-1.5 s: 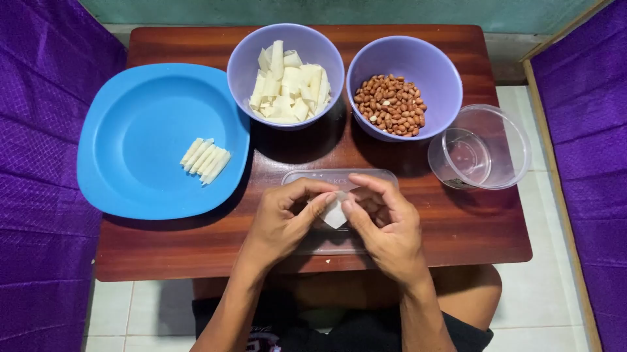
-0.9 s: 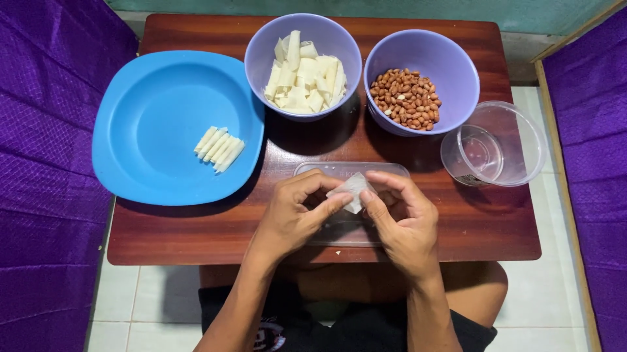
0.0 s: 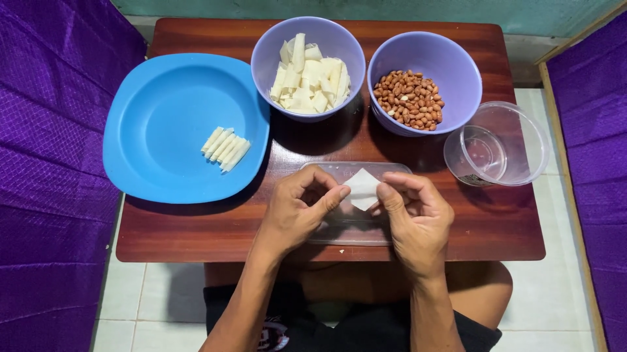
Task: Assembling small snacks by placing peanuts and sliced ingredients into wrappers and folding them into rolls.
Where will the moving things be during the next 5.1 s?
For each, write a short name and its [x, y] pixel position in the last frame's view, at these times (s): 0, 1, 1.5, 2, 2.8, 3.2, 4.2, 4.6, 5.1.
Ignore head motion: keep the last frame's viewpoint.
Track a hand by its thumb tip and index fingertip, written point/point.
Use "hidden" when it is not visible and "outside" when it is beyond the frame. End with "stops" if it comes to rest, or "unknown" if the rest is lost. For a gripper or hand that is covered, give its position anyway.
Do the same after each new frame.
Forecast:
purple bowl of peanuts: [424, 83] [424, 83] [424, 83] [424, 83] [418, 88] [416, 95] [425, 95] stops
left hand: [350, 193]/[344, 195] [344, 184]/[349, 169] [347, 211]/[350, 193] [353, 211]/[352, 201] [382, 126]/[386, 131] [377, 141]/[394, 122] [358, 172]/[366, 151] [358, 215]/[357, 206] [358, 212]/[355, 206]
right hand: [379, 188]/[385, 174] [383, 183]/[386, 168] [371, 216]/[368, 197] [374, 213]/[373, 197] [405, 102]/[403, 93] [428, 111]/[416, 111] [409, 193]/[393, 167] [364, 220]/[358, 205] [372, 218]/[364, 204]

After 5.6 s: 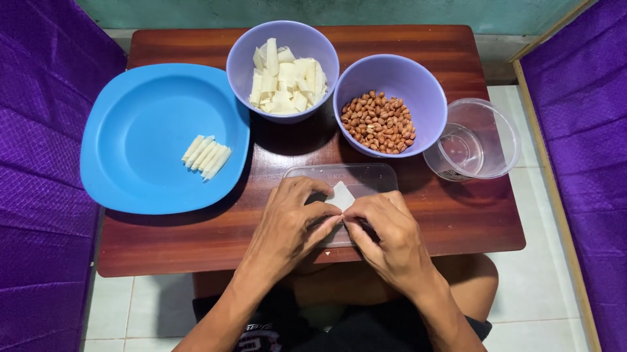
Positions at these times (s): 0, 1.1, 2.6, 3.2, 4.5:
small square white wrapper: [341, 198] [340, 195] [338, 192] [331, 200] [325, 206]
left hand: [340, 220]/[335, 214] [338, 219]/[336, 212] [335, 209]/[336, 200] [334, 211]/[333, 196] [327, 214]/[323, 202]
right hand: [349, 225]/[346, 216] [344, 219]/[342, 207] [344, 210]/[340, 198] [342, 206]/[340, 195] [335, 215]/[317, 209]

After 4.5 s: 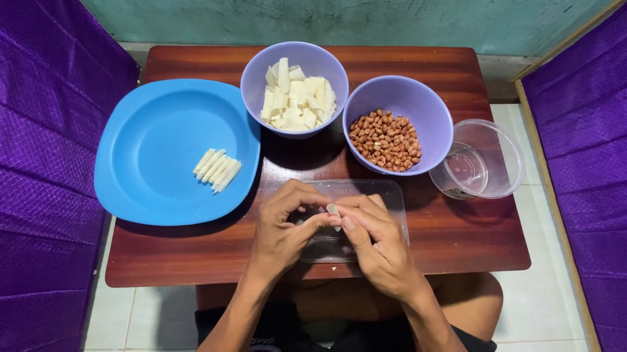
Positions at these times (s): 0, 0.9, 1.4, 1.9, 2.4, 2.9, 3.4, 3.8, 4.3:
small square white wrapper: [333, 212] [329, 217] [328, 222] [327, 226] [277, 223] [201, 198] [169, 145] [181, 146] [179, 146]
left hand: [335, 220]/[332, 208] [343, 236]/[329, 212] [332, 238]/[336, 211] [317, 227]/[318, 222] [273, 232]/[275, 217] [190, 206]/[196, 198] [173, 151]/[171, 152] [176, 151]/[180, 158] [171, 148]/[178, 152]
right hand: [344, 221]/[325, 214] [342, 232]/[323, 224] [338, 234]/[326, 233] [332, 237]/[321, 225] [285, 234]/[271, 217] [204, 196]/[204, 198] [179, 138]/[173, 134] [185, 138]/[177, 134] [189, 138]/[180, 134]

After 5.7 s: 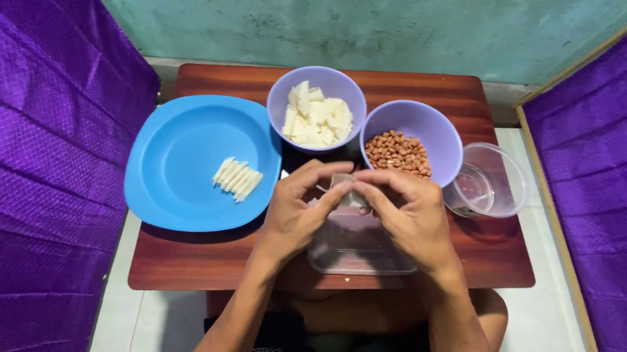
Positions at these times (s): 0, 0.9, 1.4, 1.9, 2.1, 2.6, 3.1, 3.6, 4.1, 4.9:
pointed triangular white wrapper: [345, 191] [356, 212] [355, 225] [355, 230] [354, 228] [365, 217] [362, 215] [369, 218] [366, 216] [363, 220]
left hand: [350, 187]/[352, 165] [356, 223]/[365, 211] [359, 221]/[358, 180] [362, 224]/[372, 211] [362, 220]/[368, 204] [363, 218]/[368, 212] [349, 211]/[359, 197] [363, 219]/[368, 207] stops
right hand: [362, 186]/[353, 181] [378, 224]/[384, 201] [367, 227]/[369, 211] [368, 229]/[368, 208] [371, 229]/[367, 212] [378, 222]/[379, 212] [389, 221]/[380, 224] [375, 225]/[379, 199] [382, 220]/[380, 205] [381, 224]/[380, 210]

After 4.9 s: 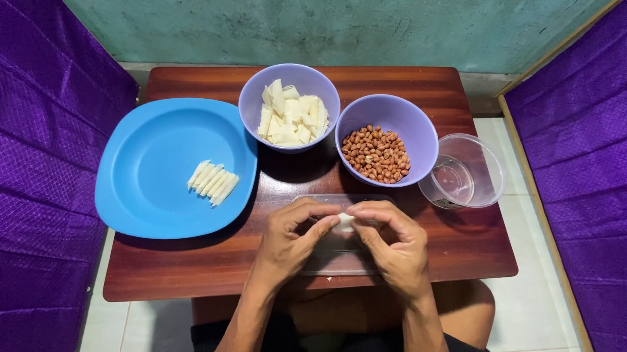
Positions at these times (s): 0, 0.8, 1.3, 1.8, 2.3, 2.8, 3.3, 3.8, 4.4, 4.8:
pointed triangular white wrapper: [344, 222] [349, 214] [346, 219] [347, 222] [346, 226] [330, 230] [338, 227] stops
left hand: [337, 224]/[341, 211] [328, 220]/[331, 200] [330, 220]/[327, 188] [323, 223]/[323, 202] [337, 235]/[335, 198] [312, 213]/[318, 221] [319, 222]/[324, 208] [322, 234]/[324, 218] [350, 178]/[350, 157] [353, 168]/[355, 148]
right hand: [356, 229]/[354, 214] [361, 222]/[365, 195] [366, 230]/[381, 196] [361, 226]/[367, 203] [366, 235]/[369, 216] [353, 245]/[342, 232] [362, 241]/[359, 227] [348, 249]/[348, 241] [399, 159]/[397, 157] [377, 149]/[380, 149]

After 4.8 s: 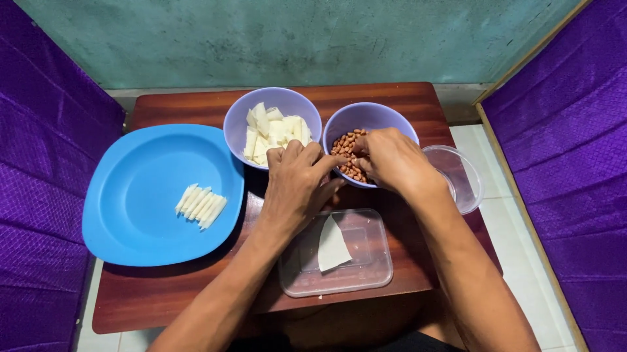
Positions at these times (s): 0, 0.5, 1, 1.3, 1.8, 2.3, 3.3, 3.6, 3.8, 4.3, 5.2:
pointed triangular white wrapper: [332, 246] [332, 246] [332, 246] [332, 241] [332, 239] [334, 238] [333, 236] [333, 234] [333, 235] [332, 233] [328, 234]
left hand: [342, 182]/[342, 163] [339, 184]/[339, 163] [335, 279]/[331, 259] [328, 273]/[327, 266] [329, 269]/[327, 263] [333, 263]/[330, 258] [333, 259]/[331, 252] [332, 257]/[329, 249] [333, 258]/[329, 250] [332, 253]/[331, 246] [328, 249]/[325, 241]
right hand: [364, 163]/[367, 161] [362, 147]/[364, 144] [350, 268]/[343, 254] [337, 268]/[333, 258] [342, 270]/[337, 257] [341, 267]/[340, 257] [340, 260]/[337, 249] [339, 258]/[337, 247] [338, 261]/[336, 248] [339, 254]/[336, 243] [337, 248]/[333, 237]

